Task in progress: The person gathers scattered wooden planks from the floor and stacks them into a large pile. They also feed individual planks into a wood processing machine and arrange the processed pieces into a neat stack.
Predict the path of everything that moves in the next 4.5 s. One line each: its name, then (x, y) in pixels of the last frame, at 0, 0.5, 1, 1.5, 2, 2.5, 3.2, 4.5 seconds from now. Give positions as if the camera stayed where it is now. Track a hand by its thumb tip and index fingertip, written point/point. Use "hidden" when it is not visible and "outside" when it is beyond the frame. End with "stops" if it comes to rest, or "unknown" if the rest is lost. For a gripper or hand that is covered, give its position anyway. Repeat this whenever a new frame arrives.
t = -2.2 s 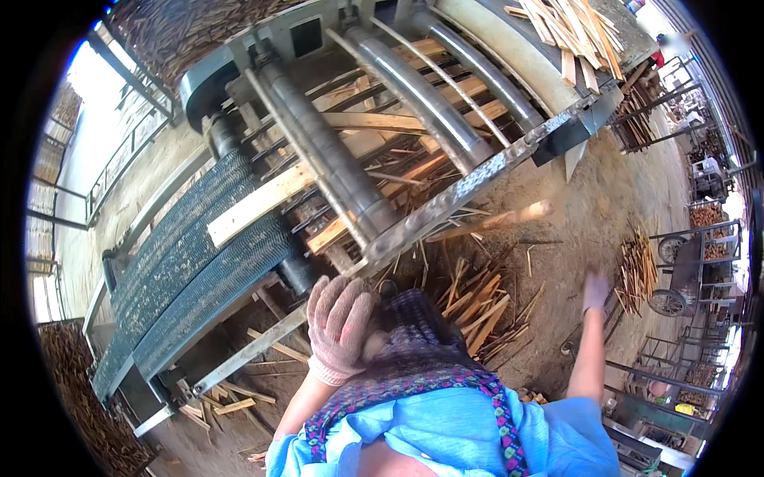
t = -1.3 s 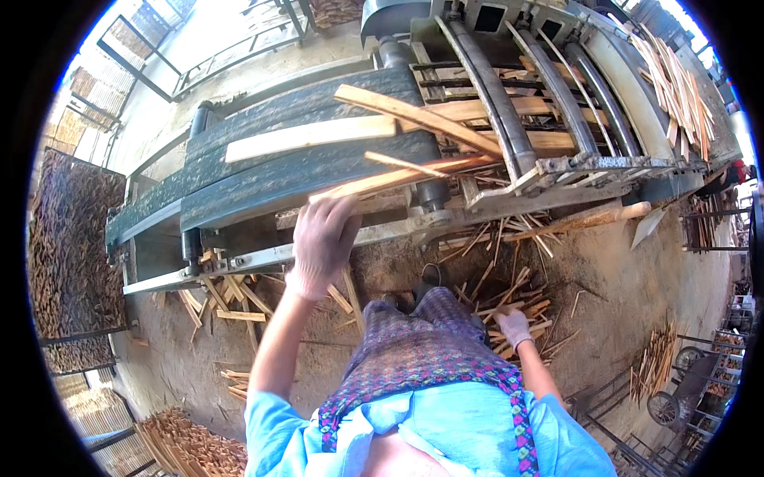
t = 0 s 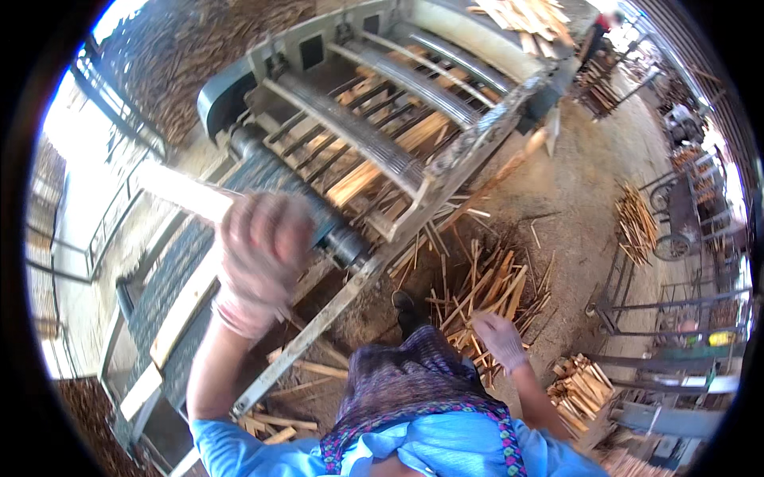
bark-edged plank: (215, 207) (476, 127) outside hidden hidden hidden hidden hidden
left hand: (295, 224)/(300, 197) (373, 316)/(356, 291) (360, 368)/(338, 357) (395, 410)/(386, 414) (436, 427)/(435, 430) (479, 413)/(482, 410) outside (258, 405)/(265, 396)
right hand: (476, 321)/(477, 315) (479, 238)/(477, 230) (511, 2)/outside (426, 308)/(412, 295) (387, 318)/(371, 311) (341, 382)/(329, 373) (316, 432)/(308, 419) (265, 397)/(262, 385)

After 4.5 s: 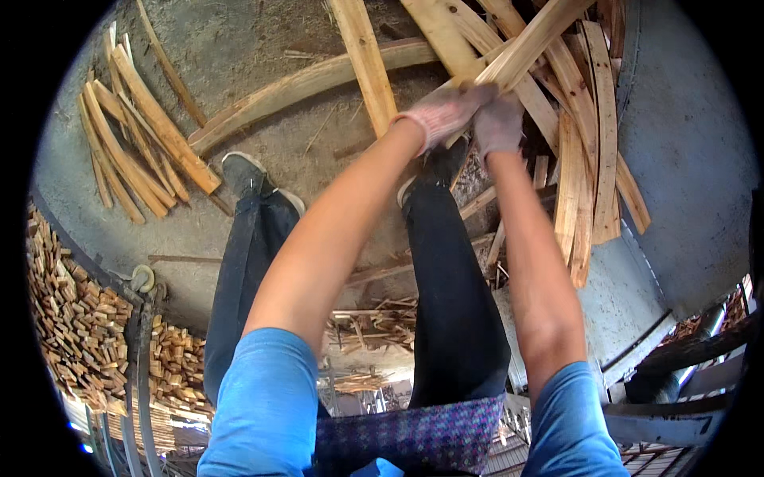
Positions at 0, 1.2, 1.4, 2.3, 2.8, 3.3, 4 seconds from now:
flat tan plank: (525, 50) (291, 54) stops
pale knotty plank: hidden (458, 43) (404, 80) (272, 107) (254, 120) (287, 112) (202, 73)
long pale plank: (604, 131) (604, 131) (604, 131) (604, 131) (604, 131) (604, 131) (603, 106)
left hand: (495, 92)/(476, 88) (340, 146)/(321, 135) (394, 161)/(387, 141) (290, 136)/(292, 124) (277, 170)/(280, 155) (309, 183)/(299, 167) (258, 134)/(239, 125)
right hand: (481, 94)/(500, 101) (497, 80)/(504, 76) (420, 120)/(420, 122) (482, 133)/(506, 103) (566, 114)/(569, 113) (417, 134)/(454, 91) (589, 127)/(611, 137)

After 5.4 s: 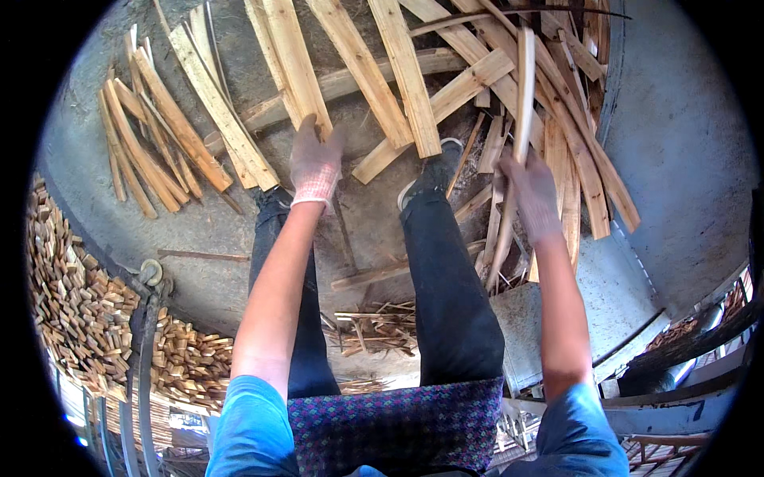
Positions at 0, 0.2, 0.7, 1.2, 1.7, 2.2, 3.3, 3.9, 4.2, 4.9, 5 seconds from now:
thin bark-backed stick: (519, 149) (434, 128) (229, 144) (220, 104) stops
bunch of pale planks: (406, 72) (406, 72) (406, 80) (343, 81) (357, 59) stops
bunch of tan planks: (581, 149) (581, 149) (581, 149) (581, 149) (578, 144) (555, 171) (305, 77) stops
bunch of thin sticks: hidden hidden hidden hidden hidden hidden (501, 52) (502, 19) (511, 7) outside (345, 9)
left hand: (346, 127)/(317, 117) (397, 128)/(380, 111) (245, 101)/(222, 99) (312, 88)/(286, 91) (413, 142)/(393, 116) (564, 209)/(550, 206) (312, 107)/(287, 92) (368, 126)/(332, 85) (376, 132)/(344, 98) (413, 132)/(350, 87) (384, 108)/(328, 64)
right hand: (507, 153)/(505, 167) (420, 96)/(419, 108) (434, 108)/(444, 122) (330, 101)/(359, 74) (588, 141)/(610, 137) (571, 190)/(573, 174) (405, 71)/(441, 37) (498, 28)/outside (493, 11)/(526, 4) outside (285, 31)/(305, 6)

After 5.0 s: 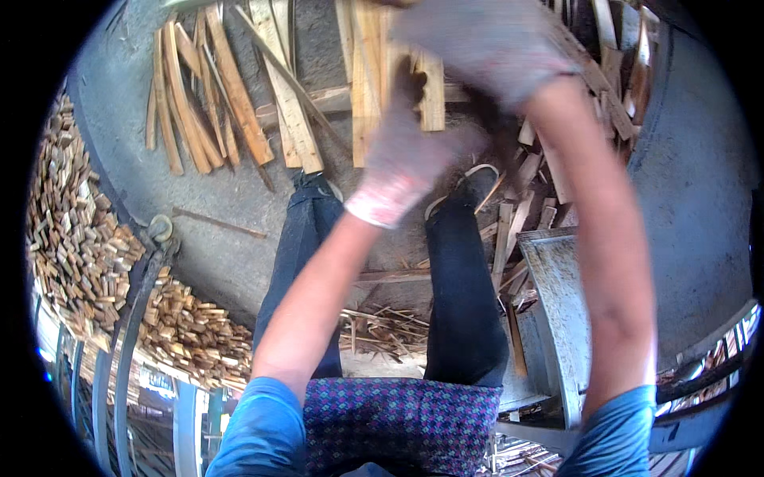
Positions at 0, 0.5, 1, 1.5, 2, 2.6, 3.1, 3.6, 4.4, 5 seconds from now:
thin bark-backed stick: (292, 81) (292, 81) (262, 93) (231, 96) stops
bunch of thin sticks: (460, 36) (179, 109) (200, 106) stops
pair of flat planks: (534, 96) (534, 96) (534, 96) (538, 86) (463, 137) (423, 89) stops
slim pale plank: hidden hidden hidden hidden hidden hidden (517, 51) (360, 74) stops
bunch of dark and pale strips: hidden hidden hidden hidden (549, 104) (549, 104) (550, 103) (551, 102) (487, 136) (470, 161)
left hand: (468, 132)/(422, 76) (216, 120)/(196, 126) (275, 93)/(257, 93) (357, 113)/(330, 79) (463, 108)/(460, 125) (386, 94)/(348, 65) (416, 95)/(364, 65) (450, 110)/(417, 61) (492, 143)/(479, 150) (480, 167)/(467, 159)
right hand: (404, 36)/(422, 18) (325, 133)/(348, 113) (290, 164)/(305, 144) (531, 129)/(571, 112) (457, 135)/(463, 151) (531, 101)/(563, 80) (501, 34)/(514, 42) (524, 111)/(554, 126) (470, 168)/(457, 164) (440, 248)/(449, 235)

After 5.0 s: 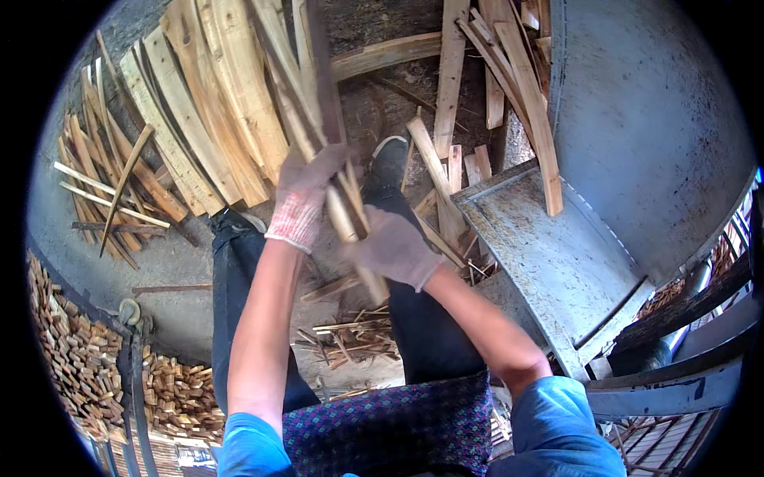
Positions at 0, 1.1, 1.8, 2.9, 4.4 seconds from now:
bunch of dark and pale strips: (320, 149) (112, 254) (116, 219) stops
long narrow wood strip: hidden hidden (459, 126) (193, 161) (191, 148)
wide knotty plank: (450, 72) (450, 72) (450, 72) (432, 64) (286, 105)
dark bark strips: hidden hidden hidden (507, 75) (502, 42)
left hand: (346, 149)/(338, 145) (114, 233)/(112, 243) (430, 188)/(391, 143) (232, 208)/(232, 191) (243, 207)/(243, 187)
right hand: (338, 252)/(353, 231) (379, 84)/(421, 64) (460, 89)/(449, 92) (415, 80)/(437, 75) (498, 74)/(527, 67)

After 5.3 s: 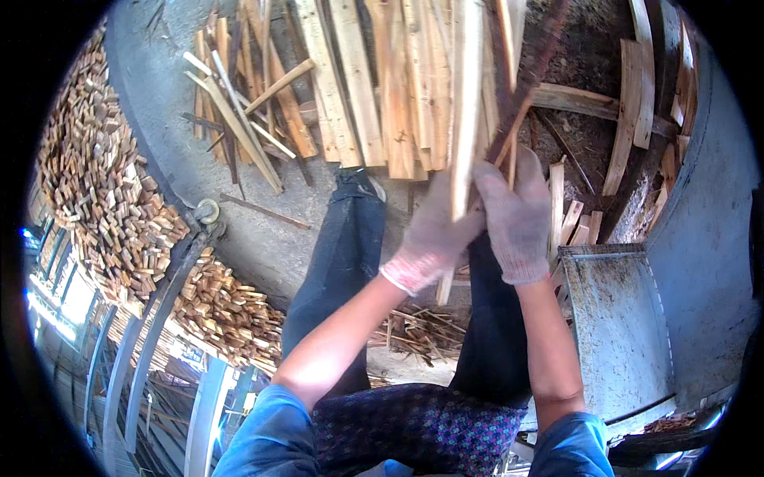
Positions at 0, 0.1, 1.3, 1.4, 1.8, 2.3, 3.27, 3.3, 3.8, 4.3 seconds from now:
long pale plank: (328, 83) (328, 83) (328, 83) (328, 83) (331, 74) (321, 85) (244, 375) (230, 392) outside outside
long narrow wood strip: (466, 119) (404, 110) (197, 126) (197, 126) (197, 126) (197, 126) hidden hidden hidden hidden
dark bark strips: (521, 95) (441, 68) (215, 116) (215, 116) (215, 116) (215, 116) hidden hidden hidden hidden
left hand: (477, 210)/(463, 168) (426, 194)/(414, 156) (299, 83)/(324, 57) (301, 80)/(324, 53) (310, 64)/(324, 37) (286, 68)/(304, 52) (223, 336)/(289, 285) (215, 355)/(283, 298) (261, 393)/(287, 366) (403, 415)/(400, 383)
right hand: (479, 168)/(495, 149) (421, 152)/(438, 131) (338, 103)/(365, 73) (332, 106)/(359, 75) (327, 100)/(365, 76) (324, 93)/(349, 86) (290, 424)/(321, 396) (287, 429)/(321, 415) (352, 468)/(386, 474) outside

